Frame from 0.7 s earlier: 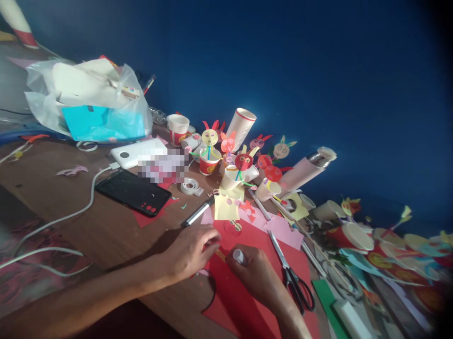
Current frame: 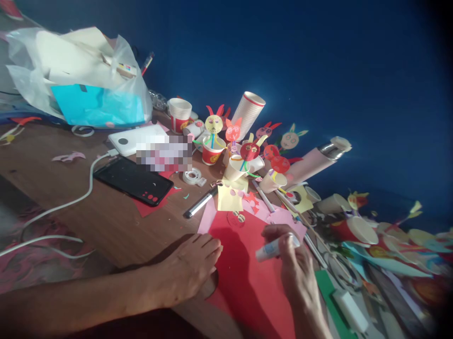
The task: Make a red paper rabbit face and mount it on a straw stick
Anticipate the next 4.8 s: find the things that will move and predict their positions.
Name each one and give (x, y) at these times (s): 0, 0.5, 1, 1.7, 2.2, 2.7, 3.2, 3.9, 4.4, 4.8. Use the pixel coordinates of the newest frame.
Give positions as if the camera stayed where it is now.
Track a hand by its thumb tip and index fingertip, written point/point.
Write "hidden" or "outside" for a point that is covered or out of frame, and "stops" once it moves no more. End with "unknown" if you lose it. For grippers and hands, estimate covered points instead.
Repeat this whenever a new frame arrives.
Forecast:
white glue pen: (276, 248) (241, 245) (234, 244) (235, 243) (234, 244) (233, 247) (238, 261) (236, 272) (234, 263) (243, 259)
small yellow paper ear strip: (221, 245) (218, 244) (214, 243) (213, 243) stops
left hand: (214, 266)/(228, 253) (215, 275)/(220, 261) (216, 277)/(212, 269) (214, 278)/(213, 266) (215, 280)/(214, 267) (215, 279)/(212, 269) (213, 279)/(211, 271) (210, 278)/(208, 273) stops
right hand: (282, 233)/(266, 236) (240, 241)/(236, 245) (232, 242)/(229, 244) (234, 239)/(232, 242) (232, 243)/(230, 243) (225, 247)/(225, 248) (233, 264)/(231, 259) (232, 272)/(227, 268) (229, 268)/(226, 263) (235, 262)/(234, 260)

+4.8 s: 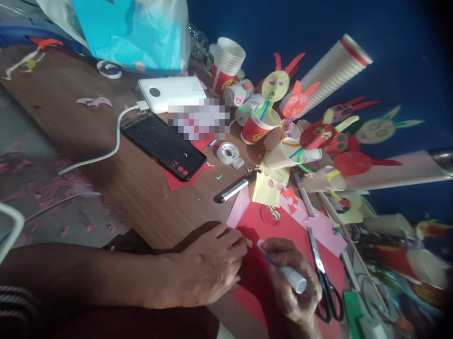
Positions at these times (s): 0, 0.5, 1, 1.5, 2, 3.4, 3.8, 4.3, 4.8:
white glue pen: (285, 269) (277, 267) (276, 266) (277, 264) (275, 265) (314, 292) hidden hidden hidden
small yellow paper ear strip: (248, 243) (249, 243) (249, 244) (250, 245) (249, 243) (264, 265) (264, 265) (284, 244) (306, 221)
left hand: (242, 276)/(233, 269) (242, 276)/(233, 269) (241, 277)/(234, 270) (242, 276)/(234, 269) (240, 277)/(235, 269) (238, 234)/(236, 240) (243, 247)/(246, 250) (268, 248)/(271, 249) (307, 221)/(281, 221)
right hand: (271, 268)/(273, 267) (266, 267)/(268, 266) (266, 265)/(268, 265) (266, 261)/(267, 261) (263, 262)/(264, 262) (310, 303)/(313, 295) (323, 289)/(308, 281) (274, 254)/(274, 263) (303, 218)/(294, 229)

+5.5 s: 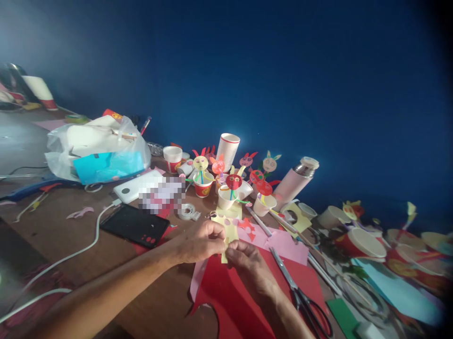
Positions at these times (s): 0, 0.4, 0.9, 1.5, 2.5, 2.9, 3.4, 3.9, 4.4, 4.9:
small yellow paper ear strip: (225, 252) (234, 240) (237, 238) (229, 241) (229, 244) (232, 238) (257, 220) (256, 221) (246, 239) (244, 241)
left hand: (224, 247)/(219, 251) (233, 240)/(225, 251) (239, 232)/(243, 234) (234, 233)/(228, 235) (230, 234)/(226, 239) (228, 229)/(225, 238) (214, 231)/(213, 239) (229, 251)/(225, 243) (227, 245)/(226, 243) (223, 245)/(219, 236)
right hand: (227, 251)/(229, 261) (236, 242)/(236, 253) (238, 240)/(236, 253) (238, 238)/(236, 255) (232, 246)/(235, 255) (233, 242)/(235, 251) (259, 222)/(258, 230) (258, 224)/(256, 232) (248, 239)/(252, 245) (246, 241)/(249, 246)

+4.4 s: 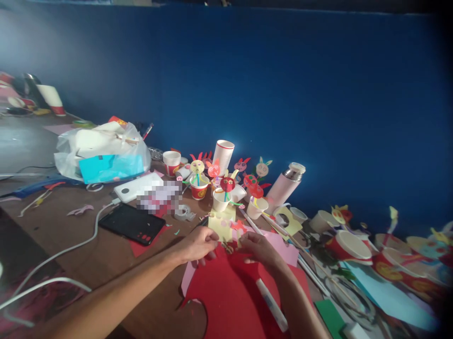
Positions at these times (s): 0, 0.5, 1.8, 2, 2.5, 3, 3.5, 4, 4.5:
small yellow paper ear strip: (237, 237) (235, 239) (224, 245) (223, 245) (227, 237) (241, 221) (238, 223) stops
round red paper rabbit face: (225, 250) (225, 250) (217, 251) (215, 251) (218, 249) (238, 248) stops
left hand: (219, 243)/(218, 242) (214, 242)/(212, 235) (213, 239)/(214, 234) (211, 239)/(212, 235) (212, 249)/(211, 251) (234, 240)/(233, 244) (233, 241)/(230, 243) stops
right hand: (239, 238)/(243, 243) (237, 240)/(240, 244) (227, 248)/(228, 254) (226, 247)/(229, 254) (228, 241)/(232, 248) (243, 223)/(243, 232) (241, 224)/(241, 233) (240, 226)/(241, 235) (239, 226)/(237, 234)

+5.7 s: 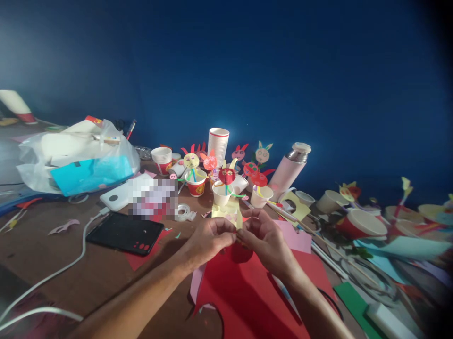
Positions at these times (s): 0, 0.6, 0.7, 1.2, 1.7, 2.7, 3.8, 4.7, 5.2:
small yellow paper ear strip: (239, 221) (235, 220) (232, 220) (231, 216) (234, 219) (228, 214) (219, 210) (191, 204) (212, 190)
round red paper rabbit face: (241, 249) (238, 244) (236, 239) (236, 238) (238, 242) (233, 236) (220, 238) (190, 227) (210, 218)
black-handled scissors: (319, 294) (319, 294) (319, 294) (319, 294) (319, 294) (319, 294) (294, 270) hidden hidden
left hand: (237, 237)/(237, 236) (232, 231)/(232, 236) (230, 228)/(228, 232) (231, 227)/(230, 231) (233, 229)/(233, 234) (236, 226)/(237, 229) (224, 225)/(223, 227) (194, 216)/(190, 217) (215, 209)/(210, 208)
right hand: (240, 229)/(243, 218) (240, 224)/(242, 214) (247, 217)/(245, 212) (238, 225)/(235, 229) (237, 225)/(238, 233) (238, 223)/(235, 231) (298, 273)/(291, 265) unknown

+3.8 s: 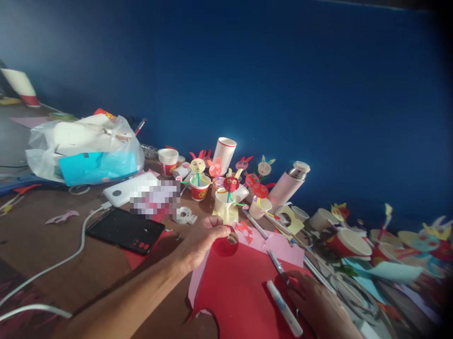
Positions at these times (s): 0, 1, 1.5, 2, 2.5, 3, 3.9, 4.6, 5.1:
small yellow paper ear strip: (226, 216) (199, 208) (224, 197) (188, 222) hidden hidden hidden hidden hidden
round red paper rabbit face: (226, 243) (196, 230) (219, 223) (178, 249) (179, 253) (181, 254) (180, 256) (181, 257) (181, 253)
black-handled scissors: (289, 281) hidden hidden hidden (205, 256) (202, 263) (203, 263) (205, 264) (215, 254)
left hand: (230, 231)/(229, 232) (201, 219)/(197, 220) (225, 214)/(220, 213) (187, 239)/(182, 239) (186, 244)/(182, 244) (187, 244)/(187, 246) (187, 245)/(190, 248) (188, 246)/(192, 249) (190, 242)/(188, 245)

